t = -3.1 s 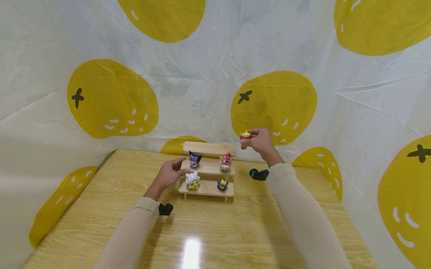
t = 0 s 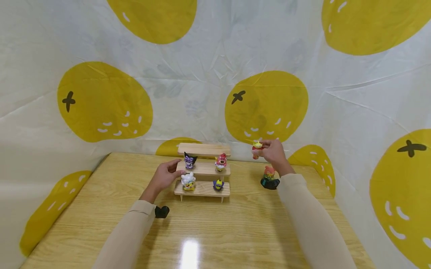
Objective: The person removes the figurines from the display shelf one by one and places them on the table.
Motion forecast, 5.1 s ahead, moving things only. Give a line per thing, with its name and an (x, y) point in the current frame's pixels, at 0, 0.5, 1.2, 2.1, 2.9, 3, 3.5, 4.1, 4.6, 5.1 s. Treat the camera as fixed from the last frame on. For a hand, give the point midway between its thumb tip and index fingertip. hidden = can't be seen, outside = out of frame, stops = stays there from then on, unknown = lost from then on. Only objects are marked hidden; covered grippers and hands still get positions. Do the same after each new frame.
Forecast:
yellow-headed alien figurine in red costume: (257, 147) (259, 150) (259, 152) (256, 154) (256, 155) (255, 156) (255, 156) (255, 158) stops
right hand: (261, 146) (262, 149) (261, 151) (259, 153) (258, 155) (258, 155) (258, 155) (257, 157) stops

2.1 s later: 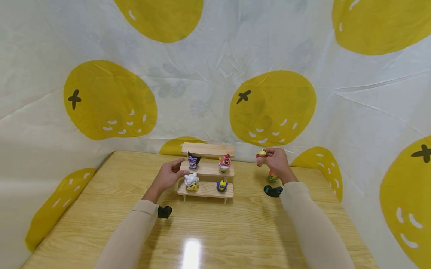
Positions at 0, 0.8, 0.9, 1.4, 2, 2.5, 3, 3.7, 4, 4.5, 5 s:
yellow-headed alien figurine in red costume: (261, 155) (261, 157) (260, 157) (260, 158) (260, 159) (258, 160) (257, 161) (257, 163) stops
right hand: (264, 155) (263, 156) (263, 156) (263, 157) (262, 158) (260, 158) (260, 161) (260, 162) stops

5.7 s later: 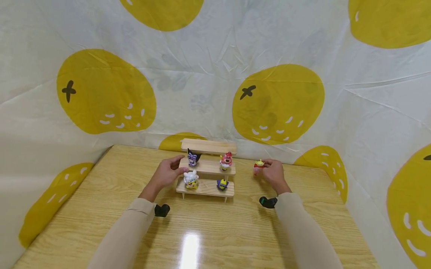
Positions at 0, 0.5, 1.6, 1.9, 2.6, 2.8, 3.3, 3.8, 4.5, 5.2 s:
right hand: (263, 165) (262, 166) (262, 167) (261, 167) (261, 167) (260, 167) (259, 168) (262, 164) (257, 167) (245, 169)

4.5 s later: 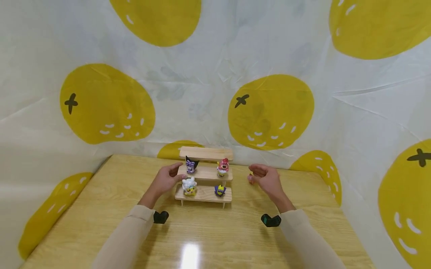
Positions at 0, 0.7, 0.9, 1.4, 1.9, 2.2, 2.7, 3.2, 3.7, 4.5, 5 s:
pink bear figurine with white base: (223, 167) (223, 167) (223, 167) (223, 167) (223, 167) (223, 167) (225, 167) (229, 168) (234, 168) (240, 169) (243, 170)
right hand: (253, 172) (242, 174) (238, 172) (230, 169) (225, 168) (224, 167) (225, 168) (230, 169) (235, 169) (240, 171) (244, 172)

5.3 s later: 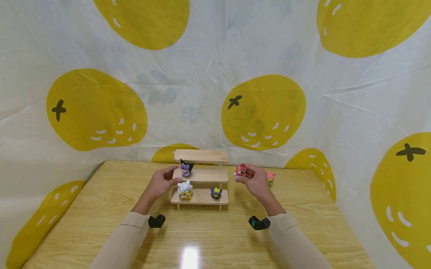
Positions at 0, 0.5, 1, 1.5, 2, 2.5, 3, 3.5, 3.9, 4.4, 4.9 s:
pink bear figurine with white base: (240, 172) (242, 172) (245, 173) (248, 174) (251, 175) (253, 177) (256, 178) (258, 179) (260, 179) (263, 179) (266, 180)
right hand: (241, 174) (243, 174) (246, 175) (249, 176) (252, 176) (254, 177) (257, 178) (259, 179) (262, 179) (264, 179) (268, 179)

